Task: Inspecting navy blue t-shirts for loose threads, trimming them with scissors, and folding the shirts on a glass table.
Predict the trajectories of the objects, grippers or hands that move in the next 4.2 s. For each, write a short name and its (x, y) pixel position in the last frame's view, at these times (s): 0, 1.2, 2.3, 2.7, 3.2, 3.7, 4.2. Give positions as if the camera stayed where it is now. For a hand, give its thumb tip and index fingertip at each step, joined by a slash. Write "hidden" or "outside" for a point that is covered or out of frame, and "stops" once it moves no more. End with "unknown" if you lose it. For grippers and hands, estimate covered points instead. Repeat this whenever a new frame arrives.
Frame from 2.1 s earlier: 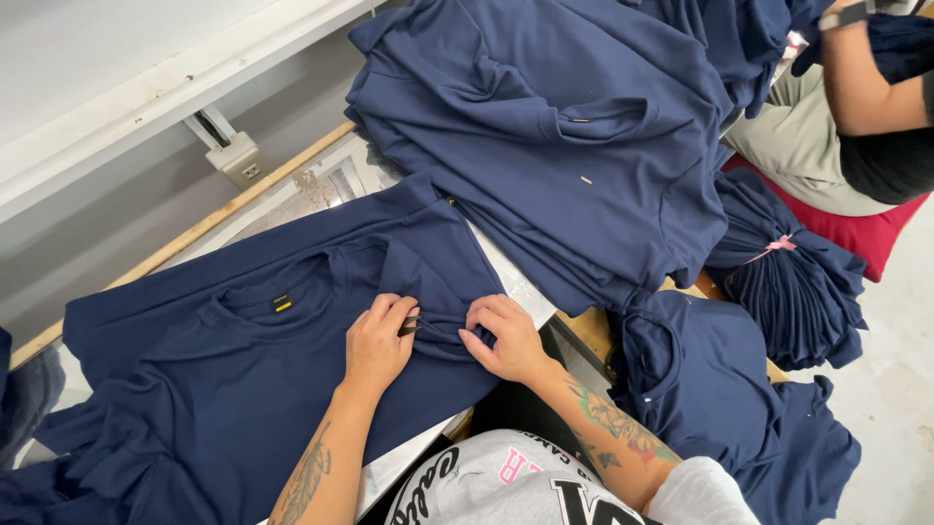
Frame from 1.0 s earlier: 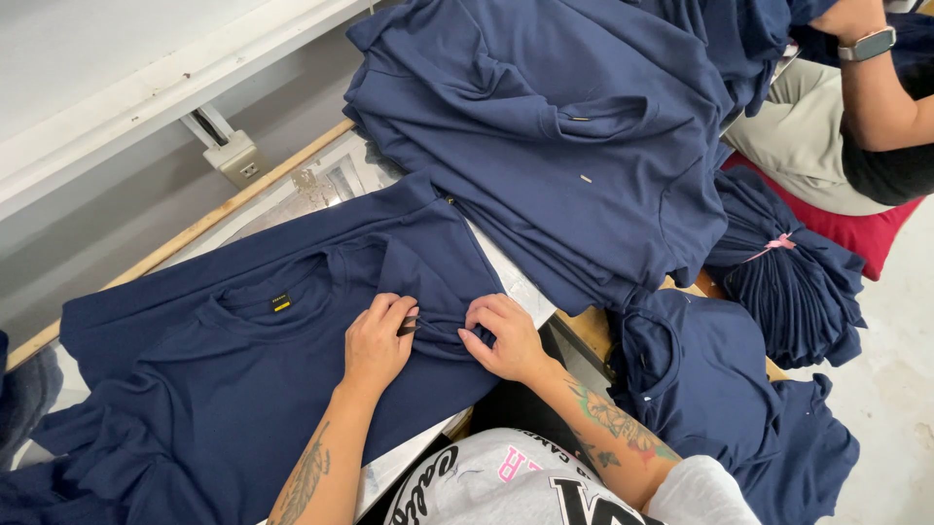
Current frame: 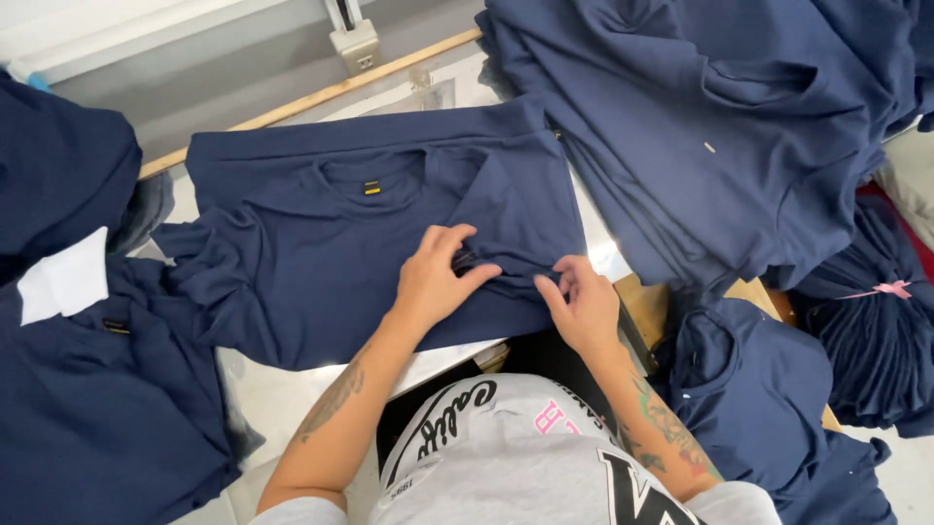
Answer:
left hand: (488, 267)/(469, 233) (452, 255)/(449, 237) (492, 292)/(509, 269) (494, 287)/(507, 266) (456, 265)/(452, 255) (427, 261)/(429, 253) (416, 164)/(412, 158)
right hand: (535, 284)/(560, 268) (574, 245)/(554, 238) (514, 278)/(508, 269) (519, 275)/(513, 270) (528, 288)/(527, 282) (642, 230)/(659, 230) (465, 162)/(454, 146)

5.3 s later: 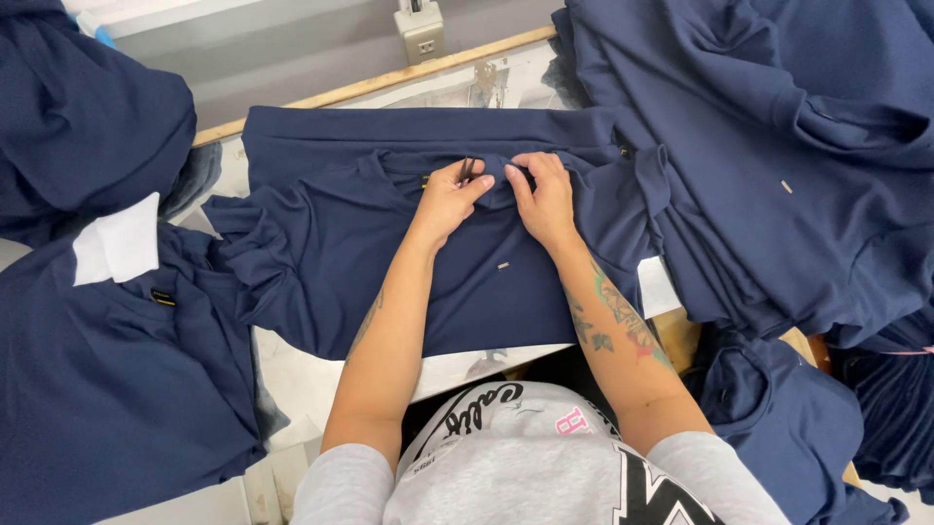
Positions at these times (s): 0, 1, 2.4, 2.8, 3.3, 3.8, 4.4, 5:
navy blue t-shirt: (445, 241) (440, 254) (445, 253) (445, 263) (443, 258) (448, 262) stops
small thread snips: (466, 174) (500, 282) (486, 275) hidden hidden hidden hidden (508, 311)
left hand: (492, 182)/(486, 171) (493, 285)/(503, 260) (506, 274)/(510, 259) (535, 355)/(544, 341) (513, 284)/(520, 277) (518, 295)/(526, 286) (519, 299)/(529, 294) (504, 318)/(513, 284)
right hand: (510, 165)/(513, 164) (490, 217)/(522, 164) (544, 261)/(519, 257) (544, 264)/(516, 260) (523, 293)/(532, 257) (530, 294)/(529, 285) stops

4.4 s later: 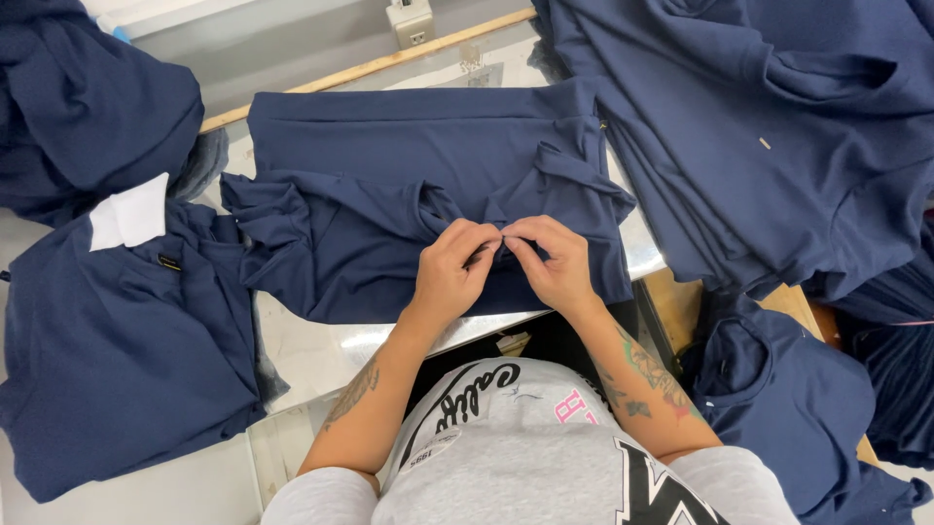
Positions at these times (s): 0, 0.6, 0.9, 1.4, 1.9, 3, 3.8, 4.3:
small thread snips: hidden (481, 248) (488, 256) (491, 255) (491, 255) (477, 270) (484, 275) (488, 274)
left hand: (494, 241)/(503, 236) (478, 256)/(484, 221) (486, 267)/(491, 240) (488, 266)/(490, 243) (486, 267)/(488, 244) (471, 275)/(486, 262) (486, 286)/(498, 270) (491, 284)/(504, 273)
right hand: (505, 238)/(501, 232) (504, 236)/(505, 228) (504, 240)/(505, 231) (503, 240)/(504, 233) (503, 243)/(505, 235) (525, 242)/(520, 217) (512, 257)/(516, 208) (506, 264)/(510, 217)

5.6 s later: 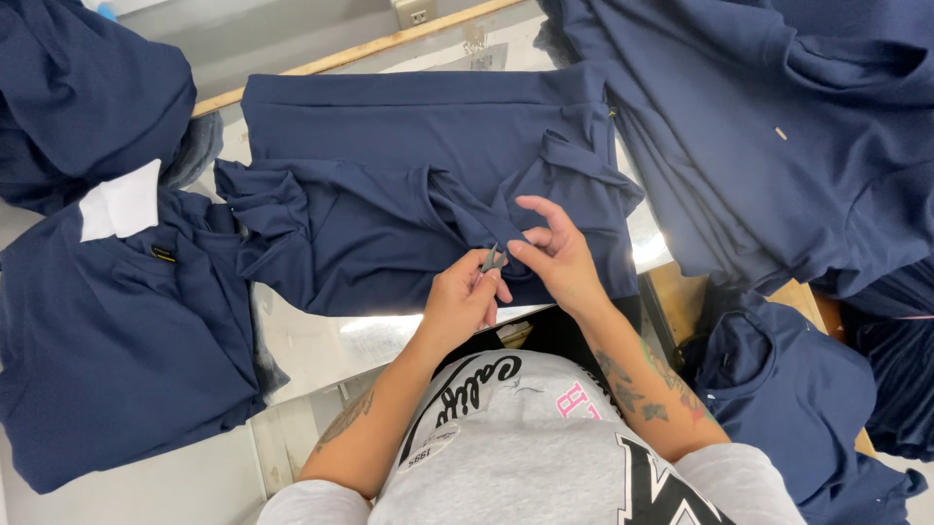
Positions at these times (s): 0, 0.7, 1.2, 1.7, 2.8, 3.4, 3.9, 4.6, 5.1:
navy blue t-shirt: (426, 195) (433, 200) (563, 266) outside (803, 78) stops
navy blue t-shirt: (791, 385) (791, 385) (791, 385) (791, 385) (808, 415) outside (880, 340) (507, 218) (550, 89)
small thread snips: (492, 261) (287, 271) (117, 37) hidden (465, 200) (519, 196) (644, 223) (360, 86) hidden
left hand: (494, 274)/(510, 262) (307, 275)/(292, 270) (204, 66)/(146, 14) outside (486, 202)/(498, 206) (537, 202)/(546, 211) (674, 253)/(689, 180) (401, 61)/(411, 37) (81, 37)/(109, 68)
right hand: (516, 247)/(525, 200) (610, 256)/(626, 260) outside outside (746, 364)/(785, 372) outside unknown

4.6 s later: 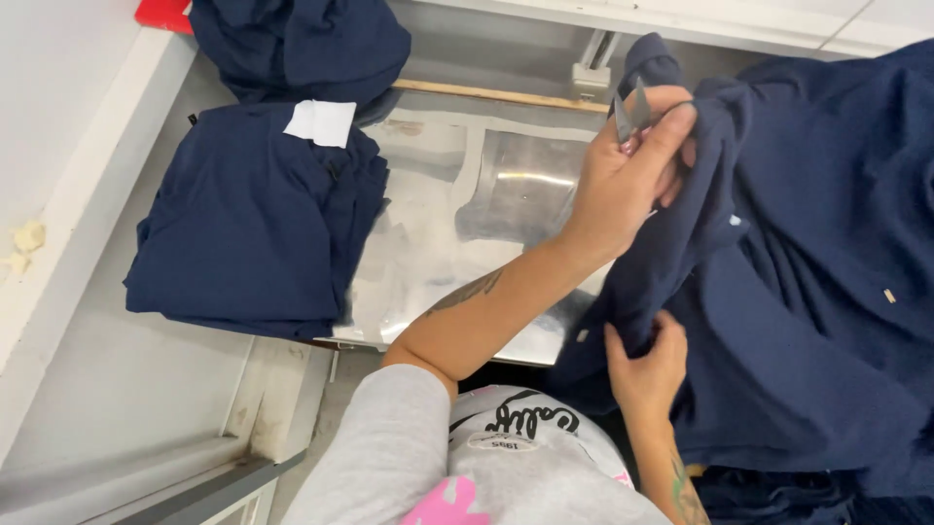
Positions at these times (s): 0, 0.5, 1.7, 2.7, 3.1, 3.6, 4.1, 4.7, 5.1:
navy blue t-shirt: (693, 255) (762, 181) (637, 267) (641, 259) (645, 257) (653, 252) (662, 252) (671, 249) (673, 249)
small thread snips: (632, 117) hidden (614, 211) (659, 292) (649, 294) (643, 286) (650, 291) (660, 300) (660, 300)
left hand: (680, 113)/(693, 102) (481, 4)/(478, 29) (629, 238)/(618, 238) (666, 303)/(679, 284) (659, 298)/(669, 295) stops

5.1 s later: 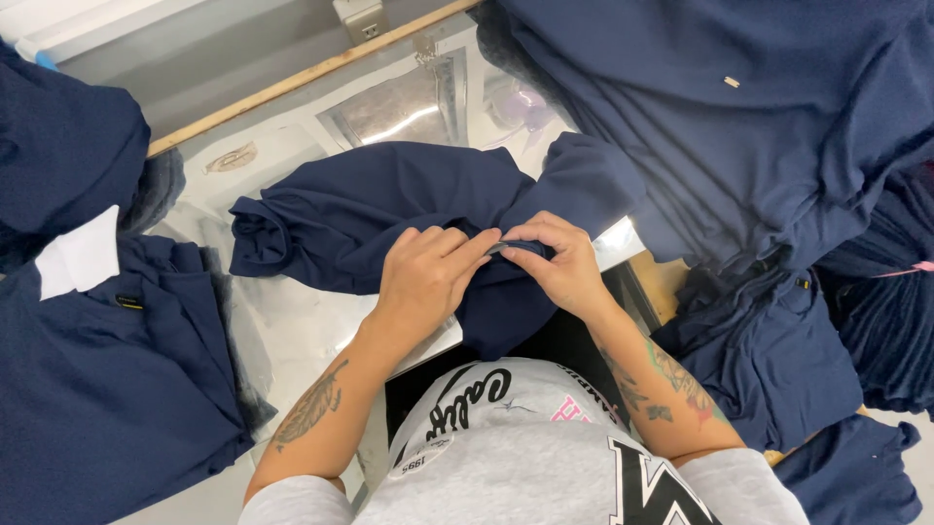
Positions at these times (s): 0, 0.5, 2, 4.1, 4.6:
navy blue t-shirt: (438, 225) (439, 224) (438, 228) (459, 238) (481, 216)
small thread snips: (490, 252) (495, 251) hidden (387, 161) (377, 147)
left hand: (486, 254)/(495, 236) (489, 255)/(495, 239) (515, 270)/(522, 272) (400, 165)/(412, 150) (394, 158)/(397, 141)

